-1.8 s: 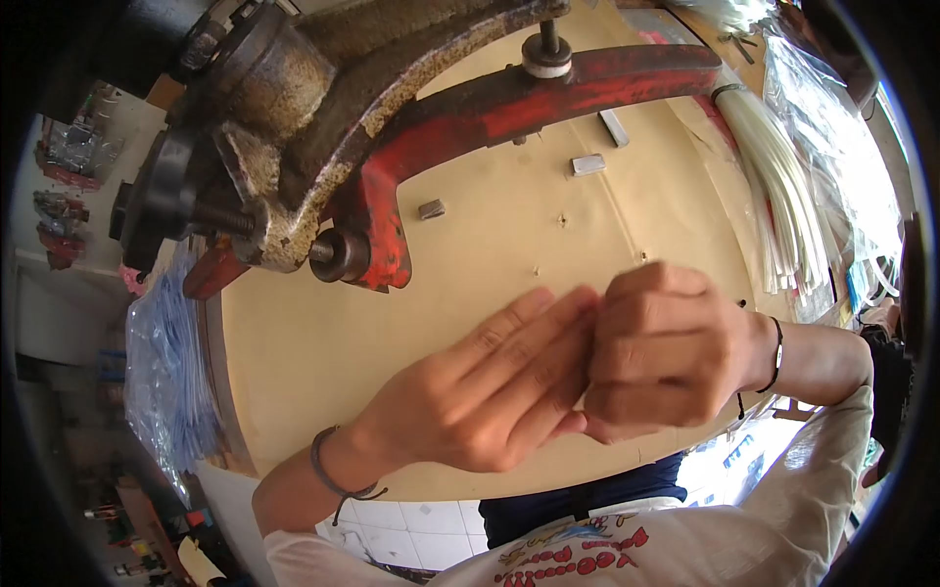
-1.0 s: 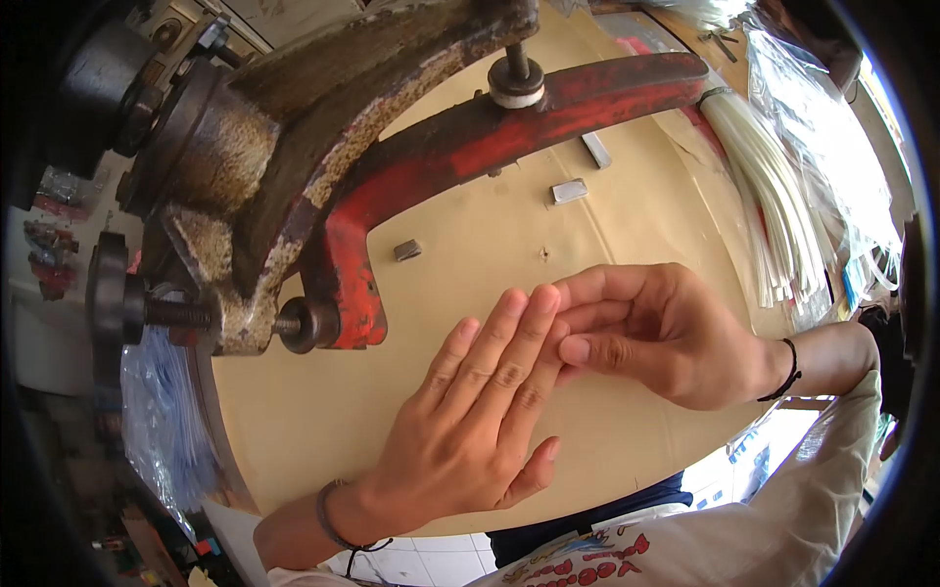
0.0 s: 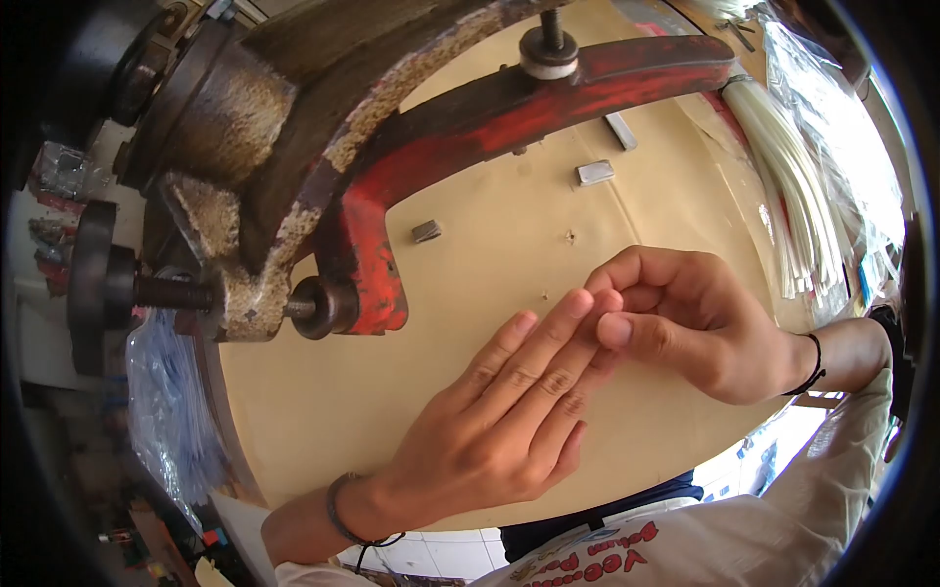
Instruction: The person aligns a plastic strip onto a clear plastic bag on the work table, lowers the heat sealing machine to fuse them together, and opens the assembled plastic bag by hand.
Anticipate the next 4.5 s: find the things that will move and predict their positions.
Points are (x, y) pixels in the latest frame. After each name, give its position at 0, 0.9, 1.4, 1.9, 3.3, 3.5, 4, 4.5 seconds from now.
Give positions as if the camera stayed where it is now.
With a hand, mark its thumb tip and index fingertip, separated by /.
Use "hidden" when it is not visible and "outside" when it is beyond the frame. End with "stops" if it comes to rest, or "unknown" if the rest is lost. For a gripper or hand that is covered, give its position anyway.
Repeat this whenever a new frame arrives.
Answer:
clear plastic bag: hidden hidden hidden hidden (157, 422) (154, 453) (266, 459) (322, 472)
left hand: (576, 420)/(575, 344) (587, 444)/(601, 395) (585, 443)/(613, 391) (572, 440)/(610, 405) (178, 449)/(157, 430) (180, 489)/(171, 466) (385, 496)/(332, 449) (448, 502)/(412, 446)
right hand: (609, 326)/(575, 312) (602, 372)/(553, 355) (618, 334)/(552, 322) (621, 357)/(554, 348) (617, 378)/(595, 341) (612, 376)/(593, 336) (622, 390)/(595, 350) (536, 509)/(483, 448)

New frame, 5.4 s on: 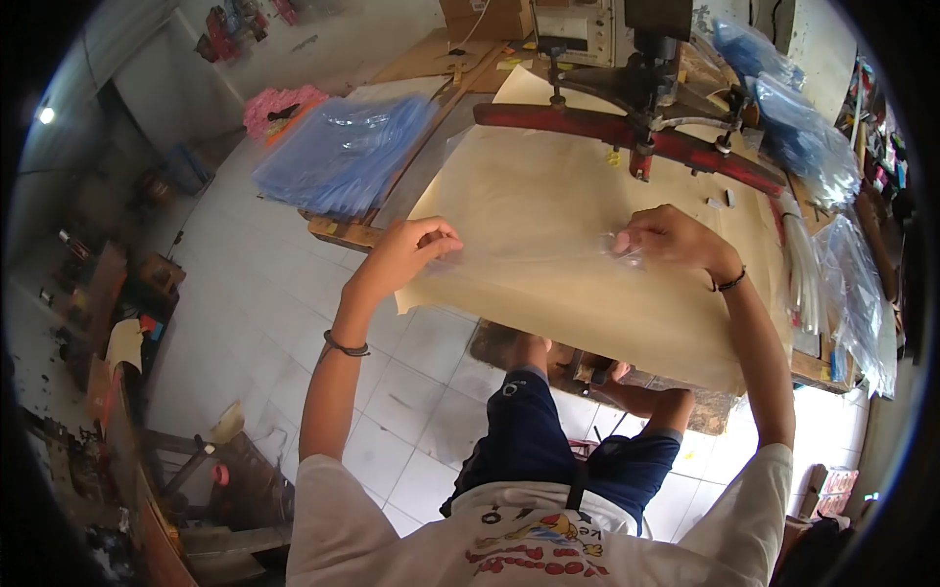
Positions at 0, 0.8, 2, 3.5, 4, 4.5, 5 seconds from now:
clear plastic bag: (526, 203) (549, 195) (534, 206) (546, 201) (554, 200) (566, 195) (559, 193)
left hand: (456, 244)/(451, 245) (522, 272)/(539, 235) (622, 253)/(619, 225) (607, 250)/(624, 217) (609, 251)/(627, 219) (617, 269)/(634, 225) (617, 277)/(630, 222)
right hand: (626, 237)/(623, 244) (618, 231)/(643, 246) (646, 252)/(639, 245) (651, 252)/(634, 233) (660, 262)/(642, 246) (667, 272)/(636, 251) (661, 267)/(640, 241)

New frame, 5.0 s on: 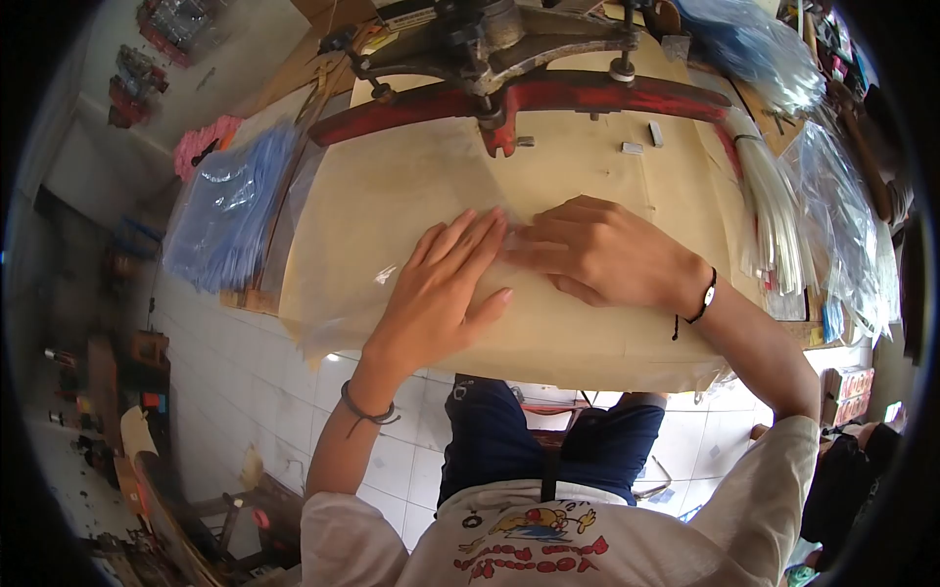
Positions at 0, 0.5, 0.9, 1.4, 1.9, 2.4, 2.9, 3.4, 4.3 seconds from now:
clear plastic bag: (392, 220) (387, 221) (387, 220) (376, 225) (379, 225) (348, 245) (338, 249) (337, 241) (356, 229)
left hand: (501, 293)/(502, 219) (494, 286)/(490, 223) (491, 287)/(490, 226) (491, 285)/(489, 232) (494, 288)/(494, 229) (390, 307)/(385, 277) (320, 303)/(330, 297) (320, 333)/(308, 320) (329, 331)/(327, 320)
right hand: (554, 271)/(513, 248) (543, 277)/(516, 257) (543, 277)/(521, 257) (536, 279)/(522, 255) (534, 283)/(522, 263) (505, 299)/(490, 260) (359, 341)/(350, 326) (346, 328)/(336, 312) (350, 322)/(337, 314)

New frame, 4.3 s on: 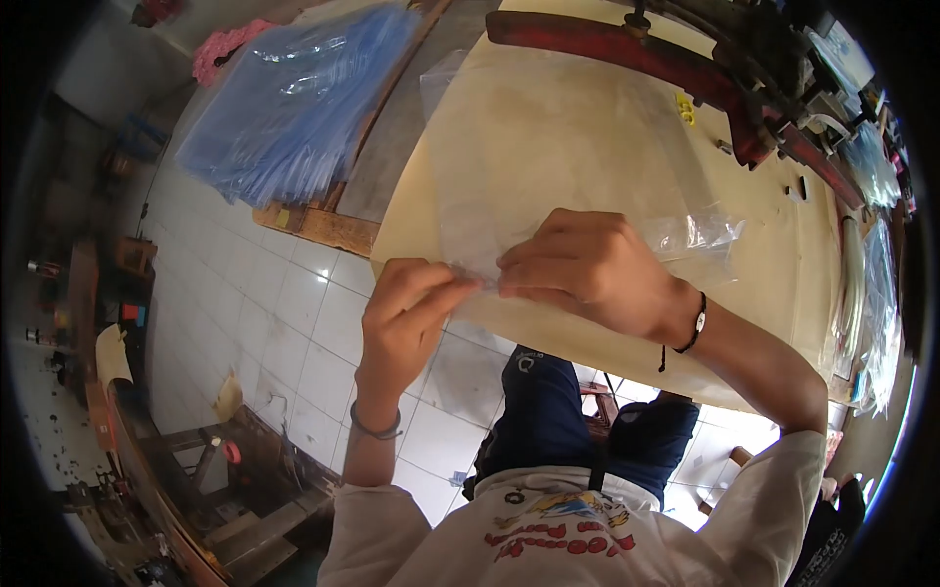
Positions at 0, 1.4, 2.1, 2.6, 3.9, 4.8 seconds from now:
clear plastic bag: (558, 169) (583, 198) (589, 220) (781, 424) (532, 355) (704, 228)
left hand: (458, 294)/(471, 281) (461, 314)/(467, 279) (460, 311)/(489, 275) outside (558, 479)/(566, 456) (619, 154)/(582, 110)
right hand: (525, 294)/(508, 280) (588, 343)/(579, 274) (679, 292)/(706, 222) (821, 483)/(794, 436) (700, 292)/(672, 258) (803, 224)/(789, 199)

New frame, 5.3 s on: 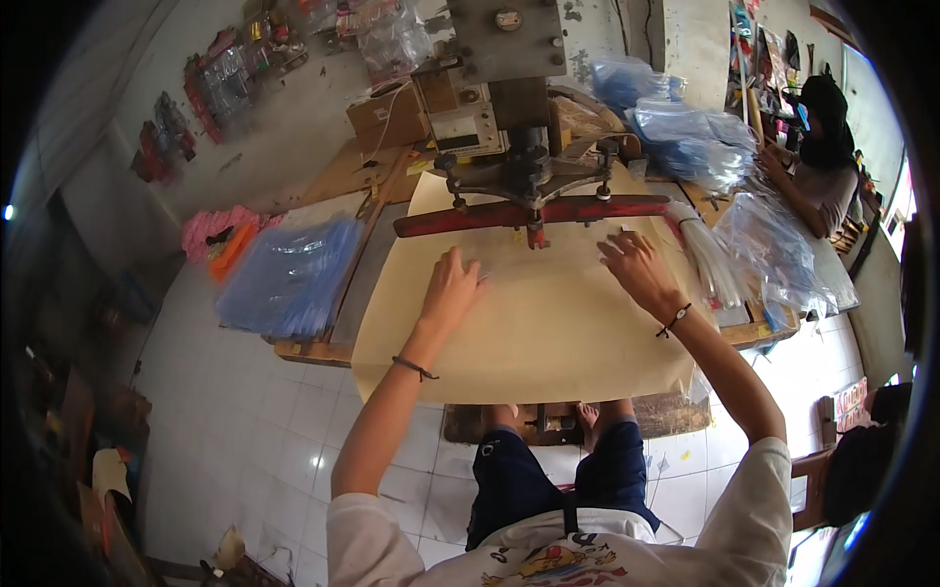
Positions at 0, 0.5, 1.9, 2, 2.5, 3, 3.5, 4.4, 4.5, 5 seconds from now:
clear plastic bag: (540, 301) (551, 284) (549, 284) (548, 279) (558, 275) stops
left hand: (476, 282)/(471, 256) (482, 256)/(492, 236) (510, 259)/(504, 254) (509, 259)/(503, 258) (498, 269)/(500, 255) (497, 264)/(492, 256) (499, 267)/(502, 244) (529, 273)/(523, 255) (533, 274)/(531, 251) (548, 276)/(547, 238)

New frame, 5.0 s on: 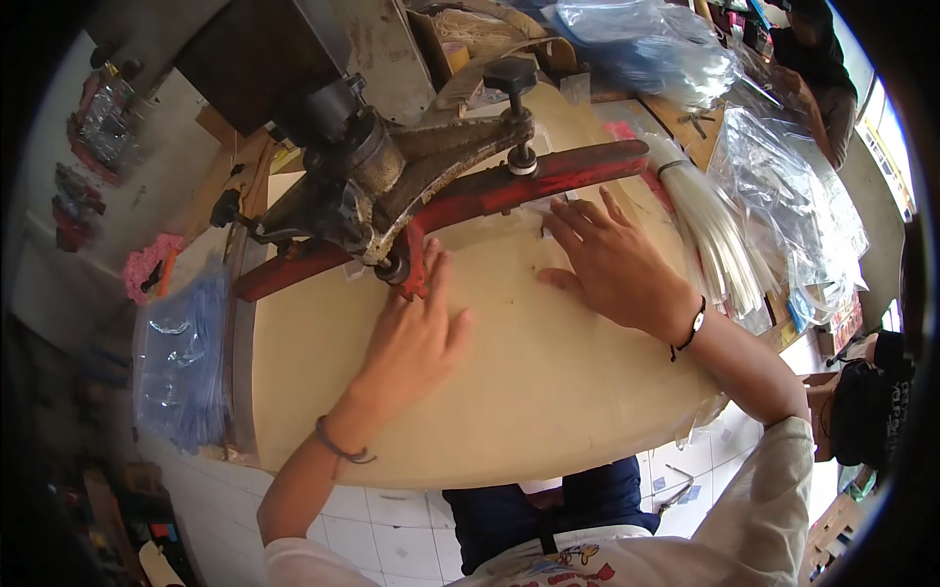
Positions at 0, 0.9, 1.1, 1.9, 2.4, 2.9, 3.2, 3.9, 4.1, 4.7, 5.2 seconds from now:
clear plastic bag: (477, 316) (472, 310) (470, 310) (474, 309) (456, 310) (448, 305) (446, 309) (458, 316) (452, 317) (449, 321) (466, 317)
left hand: (457, 313)/(442, 251) (564, 286)/(543, 219) (564, 285)/(540, 218) (545, 298)/(506, 234) (423, 327)/(391, 268) (409, 320)/(371, 262) (401, 324)/(365, 264) (395, 322)/(366, 270) (397, 323)/(364, 272) (397, 324)/(364, 274) (399, 335)/(367, 286)
right hand: (543, 273)/(556, 217) (567, 265)/(575, 199) (561, 262)/(568, 209) (550, 265)/(542, 220) (549, 270)/(538, 220) (555, 272)/(541, 220) (548, 270)/(538, 218) (551, 276)/(545, 221) (554, 276)/(542, 217) (546, 285)/(547, 218) (553, 297)/(558, 235)

